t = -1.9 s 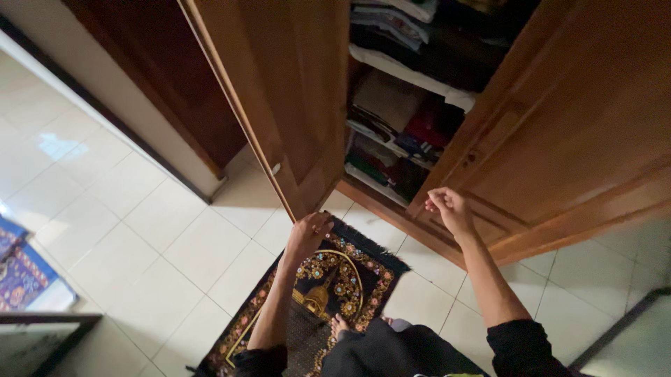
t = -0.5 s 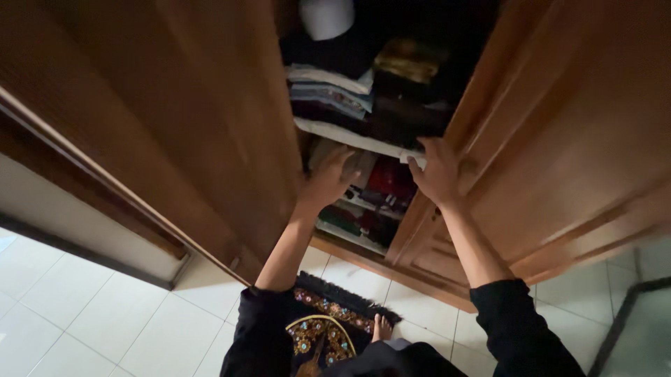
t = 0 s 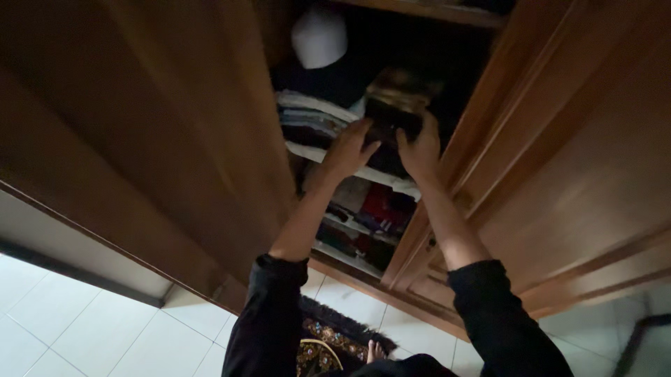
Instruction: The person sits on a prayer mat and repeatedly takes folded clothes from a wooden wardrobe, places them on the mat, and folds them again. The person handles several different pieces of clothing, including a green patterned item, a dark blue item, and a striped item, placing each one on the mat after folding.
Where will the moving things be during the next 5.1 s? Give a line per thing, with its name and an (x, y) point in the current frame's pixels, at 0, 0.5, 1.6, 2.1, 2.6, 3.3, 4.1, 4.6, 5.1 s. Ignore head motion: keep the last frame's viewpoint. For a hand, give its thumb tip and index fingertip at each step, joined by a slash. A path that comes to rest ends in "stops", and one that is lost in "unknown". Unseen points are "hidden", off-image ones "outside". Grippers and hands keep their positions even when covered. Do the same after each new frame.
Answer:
green and yellow plaid folded cloth: (401, 90) (406, 88) (406, 103) (392, 133) (375, 160) (344, 271) outside outside outside
left hand: (377, 142)/(368, 119) (399, 90)/(402, 83) (377, 90)/(368, 106) (371, 146)/(366, 142) (361, 180)/(356, 157) (330, 291)/(315, 255) outside outside outside
right hand: (401, 129)/(420, 106) (405, 94)/(404, 91) (411, 132)/(430, 120) (416, 138)/(419, 148) (393, 180)/(402, 162) (359, 275)/(361, 252) outside outside outside

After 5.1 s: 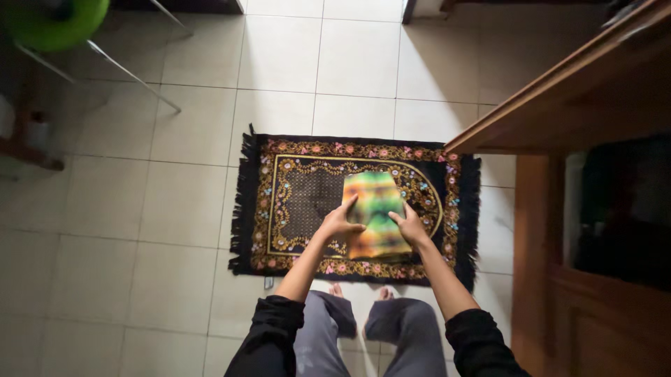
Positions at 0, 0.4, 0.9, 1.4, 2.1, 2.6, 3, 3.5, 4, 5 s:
green and yellow plaid folded cloth: (375, 215) (362, 187) (359, 171) (384, 170) stops
left hand: (363, 230)/(355, 193) (354, 201)/(351, 172) (355, 198)/(352, 176) (357, 220)/(354, 212) (413, 293)/(409, 279) (492, 279)/(488, 259) (644, 263)/(645, 245) outside unknown
right hand: (390, 213)/(391, 200) (374, 187)/(377, 177) (368, 192)/(377, 173) (384, 213)/(384, 208) (476, 297)/(471, 282) (607, 320)/(604, 300) outside outside unknown

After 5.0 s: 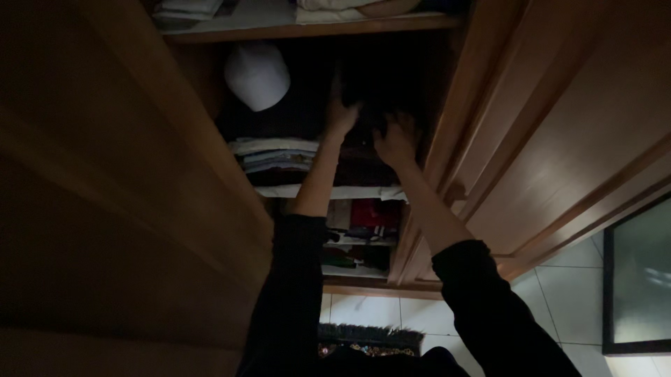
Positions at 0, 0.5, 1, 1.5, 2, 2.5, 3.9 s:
teal and navy folded cloth: (377, 99) (381, 100) (387, 99) (363, 149) (392, 186) (385, 252) outside
left hand: (360, 98)/(342, 71) (368, 96)/(362, 86) (359, 92)/(357, 69) (344, 169)/(335, 145) (367, 194)/(358, 172) (376, 268)/(352, 241) outside
right hand: (376, 130)/(385, 112) (375, 134)/(379, 112) (377, 135)/(367, 128) (384, 131)/(373, 136) (409, 181)/(412, 181) (397, 238)/(382, 235) outside

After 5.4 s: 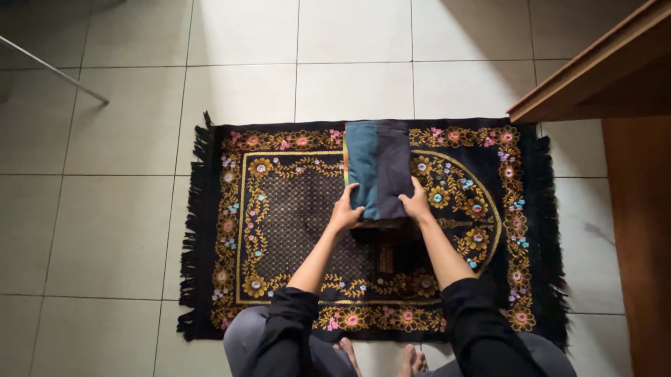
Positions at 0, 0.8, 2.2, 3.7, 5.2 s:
teal and navy folded cloth: (377, 171) (531, 107) stops
left hand: (362, 208)/(355, 183) (358, 209)/(353, 199) outside unknown
right hand: (396, 192)/(407, 170) (403, 204)/(403, 193) unknown

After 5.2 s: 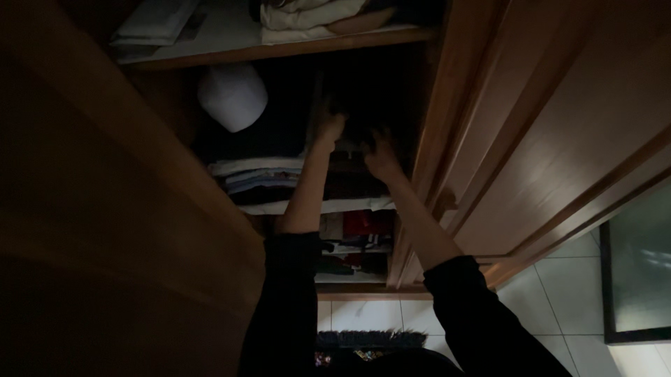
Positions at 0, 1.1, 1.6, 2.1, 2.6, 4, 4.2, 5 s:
black folded cloth with gray floral pattern: (365, 110) (367, 190) (383, 257) (371, 374) outside outside outside outside
left hand: (342, 114)/(334, 92) (358, 213)/(353, 192) (397, 320)/(378, 282) outside outside outside outside outside
right hand: (363, 142)/(369, 124) (389, 174)/(373, 177) (400, 247)/(394, 223) outside/(376, 362) outside outside outside outside

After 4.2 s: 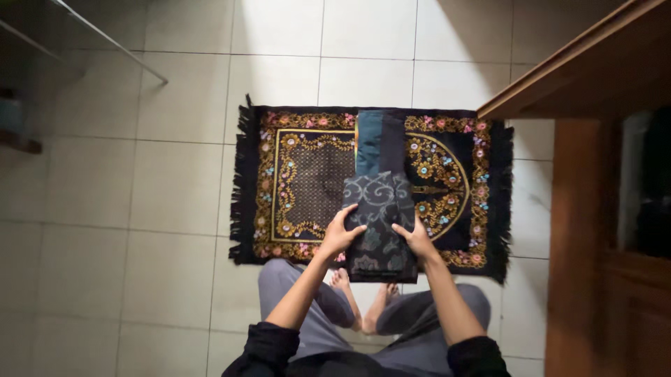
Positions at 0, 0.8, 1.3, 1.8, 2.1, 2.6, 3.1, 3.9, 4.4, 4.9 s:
black folded cloth with gray floral pattern: (380, 226) (379, 157) (375, 133) (375, 134) (375, 131) (394, 128) (394, 128) (394, 128) (394, 128) hidden
left hand: (364, 229)/(354, 205) (364, 172)/(356, 147) (364, 166)/(354, 139) (360, 172)/(358, 145) (363, 176)/(350, 146) (351, 208)/(349, 195) (364, 270)/(358, 246) (535, 286)/(534, 253) outside unknown
right hand: (392, 225)/(398, 209) (382, 166)/(395, 147) (383, 167)/(399, 143) (385, 172)/(396, 157) (384, 172)/(396, 159) (398, 201)/(401, 189) (468, 258)/(467, 237) outside unknown

